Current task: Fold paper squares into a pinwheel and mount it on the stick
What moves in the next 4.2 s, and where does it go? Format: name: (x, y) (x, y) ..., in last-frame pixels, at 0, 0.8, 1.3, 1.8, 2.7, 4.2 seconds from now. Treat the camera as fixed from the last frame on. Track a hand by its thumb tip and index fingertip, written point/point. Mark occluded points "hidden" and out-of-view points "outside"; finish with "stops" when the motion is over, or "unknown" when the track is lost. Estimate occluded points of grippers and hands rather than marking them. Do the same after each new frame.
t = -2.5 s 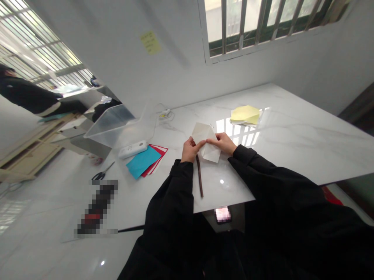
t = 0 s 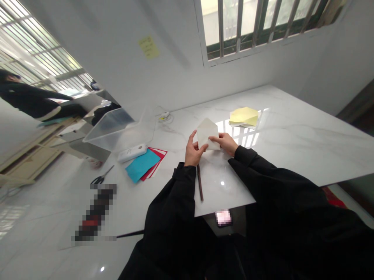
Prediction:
white folded paper square: (208, 135) (206, 135) (205, 135) (205, 135) (195, 130) (197, 131)
left hand: (210, 144)/(197, 132) (208, 142)/(205, 140) (207, 141)/(204, 140) (206, 141)/(203, 140) (197, 137)/(195, 139) (198, 137)/(197, 139)
right hand: (209, 138)/(209, 139) (207, 138)/(208, 142) (208, 138)/(208, 141) (207, 138)/(209, 142) (205, 141)/(209, 146) (204, 143)/(208, 148)

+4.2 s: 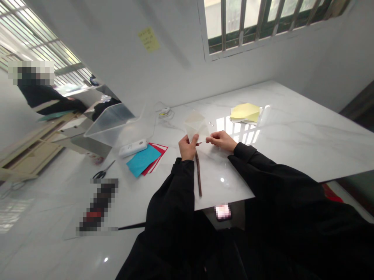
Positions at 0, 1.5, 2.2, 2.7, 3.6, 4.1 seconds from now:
white folded paper square: (197, 127) (207, 126) (210, 123) (206, 131) (205, 142) (204, 140)
left hand: (199, 133)/(197, 135) (208, 136)/(205, 138) (205, 134)/(203, 141) (199, 132)/(198, 134) unknown
right hand: (205, 139)/(208, 144) (207, 134)/(208, 135) (210, 129)/(210, 130) (206, 137)/(208, 138) (205, 143)/(205, 143) (204, 143)/(205, 143)

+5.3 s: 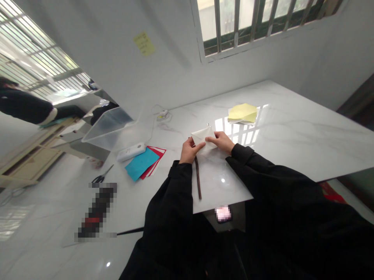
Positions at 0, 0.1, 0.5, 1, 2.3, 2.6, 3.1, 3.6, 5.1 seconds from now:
left hand: (206, 143)/(201, 135) (206, 143)/(201, 136) (205, 142)/(201, 136) (202, 140)/(198, 137) (204, 142)/(200, 138) (203, 141)/(199, 137) (203, 139)/(200, 137) (203, 140)/(200, 137) (196, 137)/(192, 136)
right hand: (205, 139)/(205, 140) (205, 139)/(206, 140) (205, 139)/(205, 139) (204, 139)/(204, 140) (205, 140)/(206, 142) (204, 142)/(206, 143) (203, 140)/(207, 142) (204, 132)/(206, 139) (214, 130)/(215, 127)

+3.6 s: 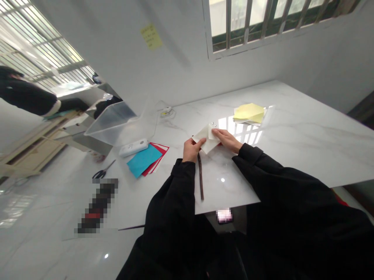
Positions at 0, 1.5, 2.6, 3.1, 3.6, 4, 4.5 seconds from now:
white folded paper square: (207, 139) (201, 137) (200, 136) (202, 139) (204, 139) stops
small pin: hidden hidden (222, 126) (220, 129) stops
left hand: (208, 139)/(204, 136) (200, 136)/(196, 134) (200, 136)/(197, 135) (202, 137)/(198, 136) (204, 137)/(199, 134) (206, 138)/(202, 135) (208, 139)/(203, 135)
right hand: (210, 130)/(210, 138) (218, 129)/(219, 126) (220, 122)/(221, 124) (218, 127)/(220, 127) (216, 132)/(218, 133) stops

